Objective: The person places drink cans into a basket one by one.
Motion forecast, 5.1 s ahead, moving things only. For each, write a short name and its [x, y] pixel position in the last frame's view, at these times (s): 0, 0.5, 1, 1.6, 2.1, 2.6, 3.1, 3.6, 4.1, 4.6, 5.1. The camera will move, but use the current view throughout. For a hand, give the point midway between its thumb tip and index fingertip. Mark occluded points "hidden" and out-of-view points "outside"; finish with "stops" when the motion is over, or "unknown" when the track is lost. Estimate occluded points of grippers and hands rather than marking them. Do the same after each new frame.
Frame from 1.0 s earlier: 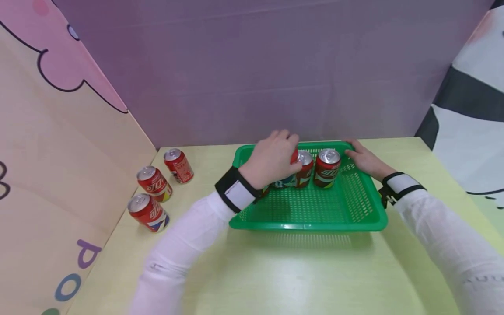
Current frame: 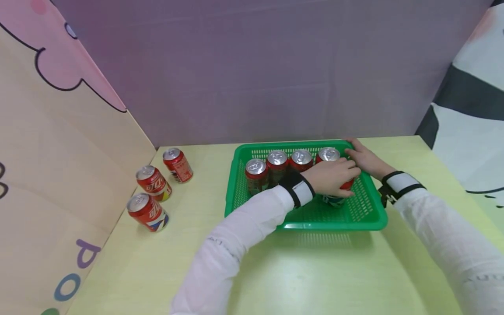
red cola can: [178, 165] [178, 165] [178, 165] [178, 165] [180, 165] [182, 165] [205, 147] [260, 159] [303, 178] [312, 191] [313, 192]
left hand: [355, 188] [356, 184] [264, 130] [184, 141] [182, 152] [184, 151] [208, 134] [269, 145] [317, 171] [327, 187] [327, 189]

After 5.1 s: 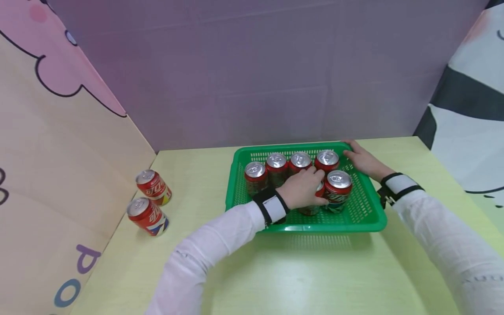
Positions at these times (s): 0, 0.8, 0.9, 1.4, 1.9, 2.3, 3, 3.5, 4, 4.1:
red cola can with blue and white pattern: [148, 216] [148, 216] [148, 216] [148, 216] [149, 217] [152, 216] [167, 201] [211, 182] [261, 183] hidden
left hand: [326, 191] [217, 167] [191, 171] [136, 210] [149, 204] [151, 201] [168, 187] [216, 169] [271, 173] unknown

